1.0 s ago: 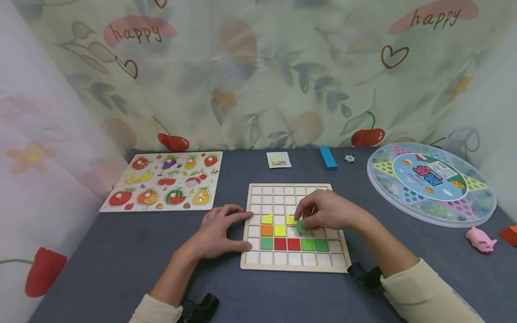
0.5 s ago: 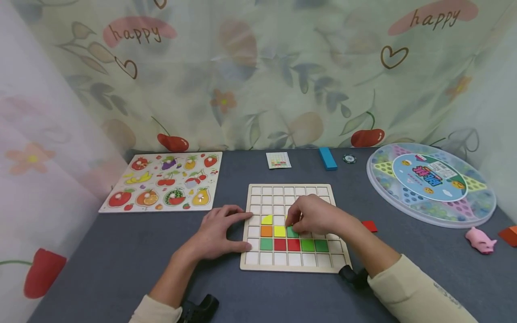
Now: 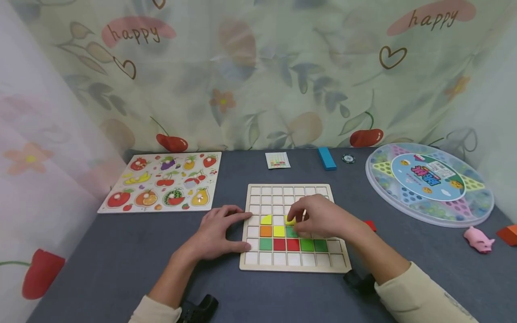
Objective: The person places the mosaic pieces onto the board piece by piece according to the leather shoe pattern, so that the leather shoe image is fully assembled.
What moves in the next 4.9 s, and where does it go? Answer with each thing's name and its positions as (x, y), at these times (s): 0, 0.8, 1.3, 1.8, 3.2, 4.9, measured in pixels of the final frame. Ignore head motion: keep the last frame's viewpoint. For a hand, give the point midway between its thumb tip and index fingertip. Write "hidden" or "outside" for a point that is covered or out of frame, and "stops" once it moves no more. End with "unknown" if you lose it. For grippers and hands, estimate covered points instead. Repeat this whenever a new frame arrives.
red square mosaic tile: (369, 225) (369, 225) (369, 224) (336, 215) (305, 232) (305, 232)
right hand: (292, 224) (349, 219) (361, 222) (331, 212) (301, 224) (377, 246)

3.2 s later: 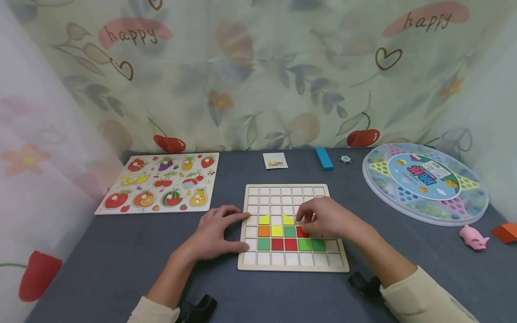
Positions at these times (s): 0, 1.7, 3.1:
right hand: (299, 224) (374, 245) unknown

